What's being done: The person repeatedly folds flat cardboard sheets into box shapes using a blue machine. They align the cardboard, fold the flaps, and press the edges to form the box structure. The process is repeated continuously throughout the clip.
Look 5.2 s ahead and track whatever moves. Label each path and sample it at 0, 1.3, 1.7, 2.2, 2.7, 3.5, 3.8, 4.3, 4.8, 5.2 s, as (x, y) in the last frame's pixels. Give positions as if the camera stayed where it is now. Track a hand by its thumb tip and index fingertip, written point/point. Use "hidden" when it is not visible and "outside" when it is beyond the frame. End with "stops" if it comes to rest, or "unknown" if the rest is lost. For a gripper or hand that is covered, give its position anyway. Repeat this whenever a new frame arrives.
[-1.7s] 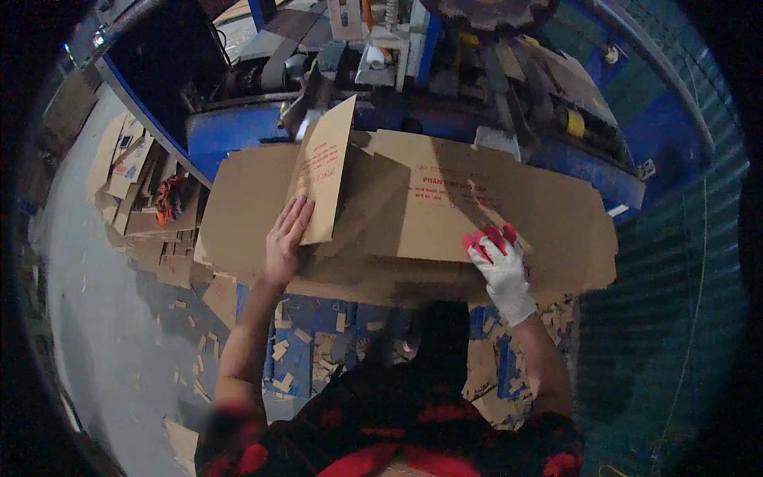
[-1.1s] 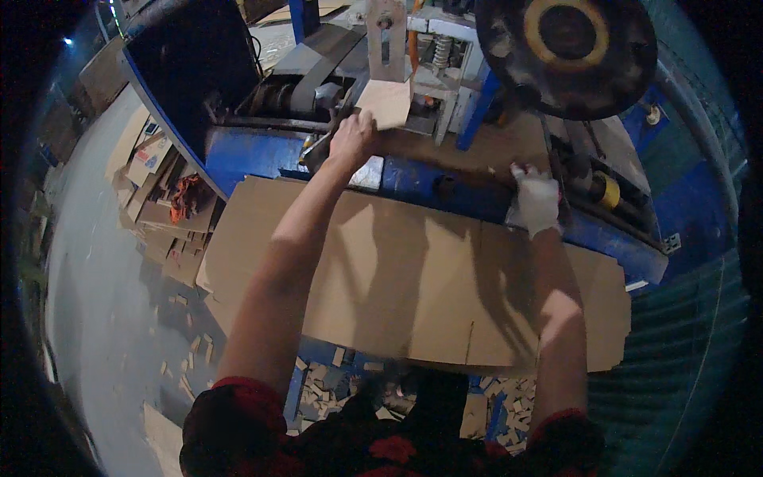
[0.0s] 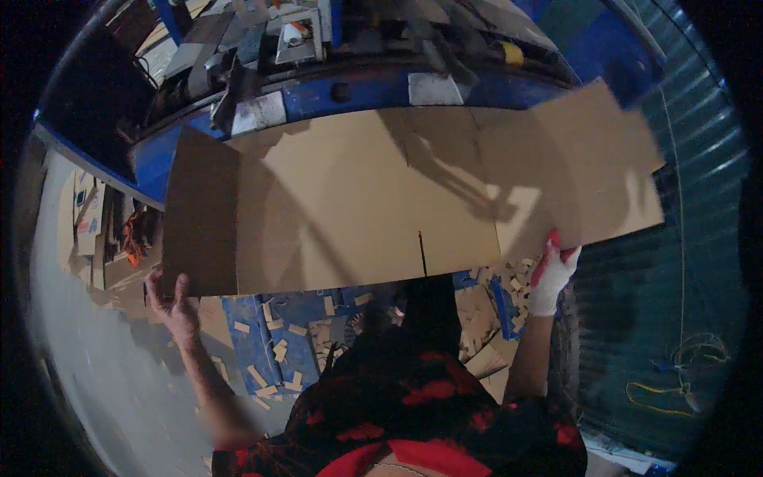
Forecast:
brown cardboard box blank with red print: (376, 197) (385, 21) hidden hidden hidden hidden hidden hidden hidden hidden
brown cardboard box blank with red print: hidden (343, 181) (358, 195) (380, 198) (361, 176) hidden hidden hidden hidden hidden
brown cardboard box blank with red print: hidden hidden hidden hidden (371, 248) (371, 248) (344, 189) (382, 199) (355, 202) (353, 131)
left hand: (180, 279)/(165, 269) (274, 99)/(272, 79) (206, 273)/(194, 273) (191, 274)/(175, 264) (252, 235)/(251, 202) (275, 120)/(276, 100) (209, 266)/(193, 264) (214, 259)/(190, 255) (260, 249)/(244, 226) (259, 189)/(257, 156)
right hand: (546, 237)/(562, 225) (433, 78)/(417, 54) (487, 218)/(496, 193) (561, 235)/(569, 227) (462, 225)/(443, 207) (437, 82)/(426, 61) (490, 208)/(497, 181) (548, 243)/(552, 245) (462, 269)/(444, 248) (448, 187)/(423, 170)

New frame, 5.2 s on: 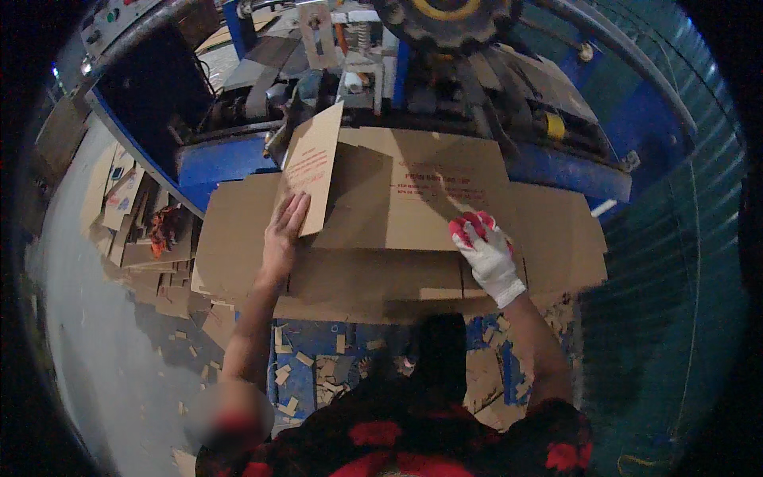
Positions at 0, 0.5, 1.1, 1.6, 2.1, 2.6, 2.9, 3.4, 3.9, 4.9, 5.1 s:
brown cardboard box blank with red print: (399, 191) (389, 108) hidden hidden hidden hidden hidden hidden hidden hidden hidden
brown cardboard box blank with red print: (396, 272) (396, 272) (383, 243) (411, 250) (388, 260) (383, 170) (392, 117) hidden hidden hidden hidden
brown cardboard box blank with red print: hidden hidden hidden hidden (381, 248) (381, 248) (381, 248) (375, 243) (372, 268) (381, 186) (376, 151)
left hand: (301, 225)/(305, 195) (334, 119)/(330, 99) (244, 286)/(223, 277) (238, 264)/(225, 250) (286, 287)/(292, 248) (308, 199)/(309, 170) (320, 130)/(318, 109) (240, 276)/(217, 268) (249, 289)/(226, 282) (303, 216)/(299, 177) (308, 156)/(315, 126)
right hand: (478, 255)/(457, 236) (468, 135)/(455, 115) (516, 301)/(527, 276) (572, 298)/(595, 298) (484, 321)/(467, 301) (469, 230)/(453, 213) (466, 151)/(452, 131) (516, 278)/(528, 253) (556, 325)/(568, 313) (465, 249)/(449, 234) (470, 186)/(450, 167)

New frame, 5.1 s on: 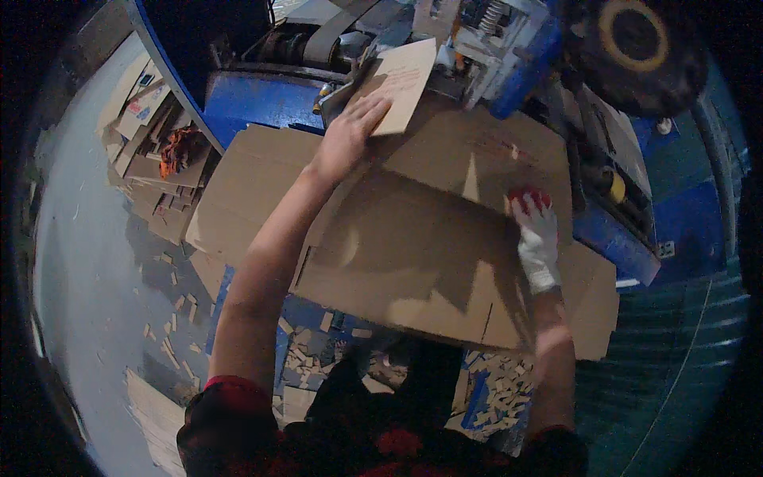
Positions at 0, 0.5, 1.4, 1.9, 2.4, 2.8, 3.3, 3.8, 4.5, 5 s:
brown cardboard box blank with red print: (451, 153) (421, 32) hidden hidden hidden hidden hidden hidden hidden hidden
brown cardboard box blank with red print: (405, 248) (405, 248) (405, 248) (405, 248) (405, 248) (405, 248) (409, 267) (425, 271) (409, 284) (452, 220)
left hand: (368, 128)/(388, 97) (416, 79)/(428, 66) (445, 75)/(452, 66) (447, 80)/(446, 74) (446, 84)/(446, 78) (311, 192)/(307, 161) (231, 283)/(206, 265) (216, 284)/(200, 259) (309, 298)/(330, 277) (328, 241)/(341, 210)
right hand: (527, 224)/(516, 197) (484, 239)/(486, 201) (445, 268)/(452, 230) (445, 265)/(453, 228) (447, 266)/(453, 231) (443, 283)/(457, 247) (557, 353)/(577, 354) (558, 351)/(574, 347) (468, 387)/(476, 355) (508, 320)/(502, 300)

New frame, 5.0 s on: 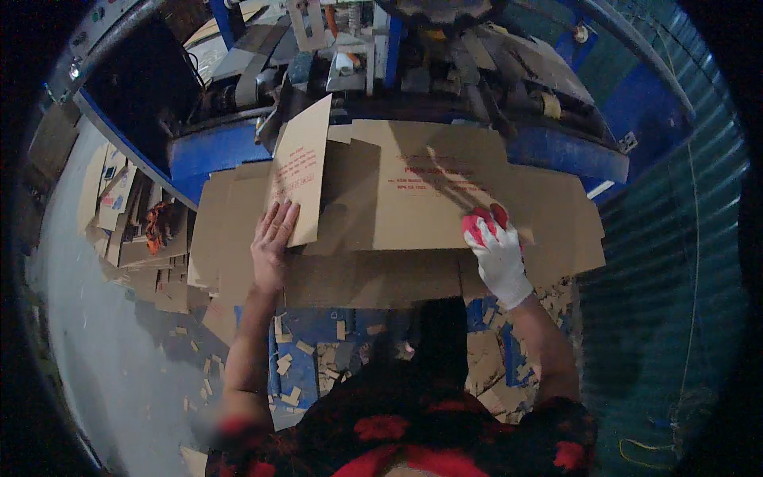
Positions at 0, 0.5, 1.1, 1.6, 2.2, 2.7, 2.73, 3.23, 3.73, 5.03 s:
brown cardboard box blank with red print: (399, 188) (387, 111) hidden hidden hidden hidden hidden hidden hidden hidden
brown cardboard box blank with red print: (393, 272) (393, 272) (393, 272) (393, 272) (393, 272) (393, 272) (393, 272) (393, 272) (393, 272) (378, 235)
left hand: (297, 237)/(297, 208) (313, 127)/(316, 104) (232, 246)/(218, 233) (231, 261)/(225, 256) (191, 204)/(173, 189) outside outside (119, 18)/(111, 12) (115, 19)/(107, 13) (171, 267)/(147, 266)
right hand: (482, 253)/(467, 237) (463, 142)/(450, 121) (509, 248)/(525, 225) (503, 248)/(523, 231) (461, 254)/(486, 233) (456, 256)/(482, 234) (456, 256)/(482, 234) (454, 258)/(482, 235) (461, 250)/(489, 226) (575, 258)/(588, 256)

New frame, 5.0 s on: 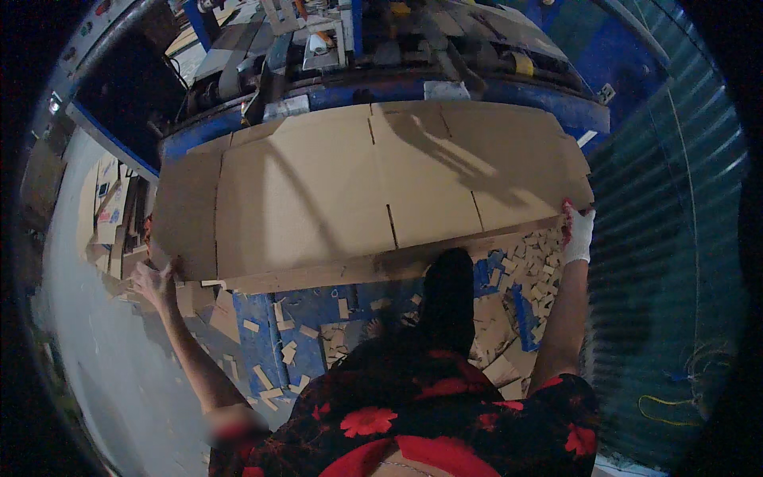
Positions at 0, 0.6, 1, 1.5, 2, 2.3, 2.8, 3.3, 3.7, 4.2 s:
brown cardboard box blank with red print: (364, 191) (367, 184) (386, 190) (364, 138) (387, 61) hidden hidden hidden hidden hidden
brown cardboard box blank with red print: hidden hidden hidden (329, 160) (329, 160) (329, 160) (377, 199) (360, 191) (367, 116) (396, 49)
left hand: (171, 256)/(148, 259) (187, 272)/(186, 253) (220, 271)/(208, 249) (286, 180)/(277, 143) (303, 91)/(299, 74) (213, 229)/(192, 221) (186, 279)/(163, 274) (241, 253)/(233, 225) (284, 163)/(283, 131) (293, 116)/(289, 97)
right hand: (565, 202)/(578, 201) (534, 213)/(548, 203) (548, 232)/(583, 212) (464, 174)/(440, 159) (437, 82)/(426, 70) (484, 175)/(482, 151) (558, 236)/(563, 233) (474, 257)/(452, 229) (456, 158)/(430, 139) (450, 91)/(448, 76)

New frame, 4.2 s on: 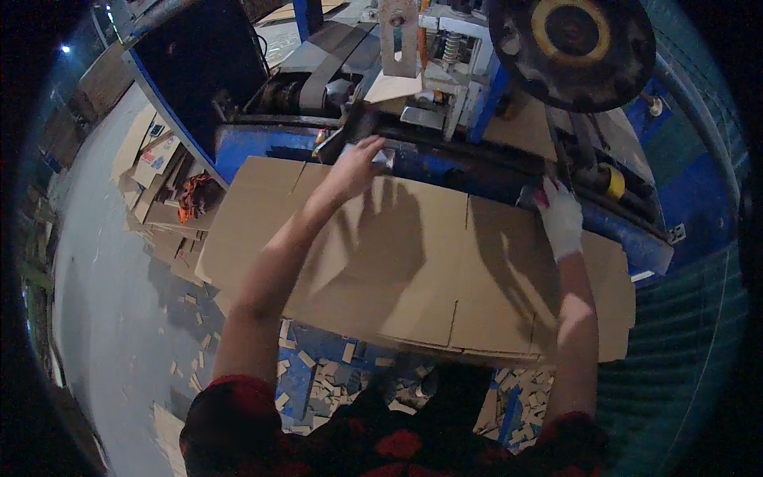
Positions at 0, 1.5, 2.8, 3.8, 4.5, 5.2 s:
brown cardboard box blank with red print: (415, 260) (426, 280) hidden hidden hidden hidden
brown cardboard box blank with red print: hidden (451, 216) (419, 280) (438, 263) (452, 217) (452, 139)
left hand: (373, 167)/(375, 142) (309, 290)/(315, 255) (227, 272)/(214, 266) (311, 274)/(318, 241) (336, 227)/(342, 189) (292, 202)/(293, 181)
right hand: (544, 202)/(548, 184) (499, 353)/(488, 329) (534, 375)/(551, 350) (500, 340)/(486, 314) (519, 299)/(501, 275) (554, 256)/(561, 230)

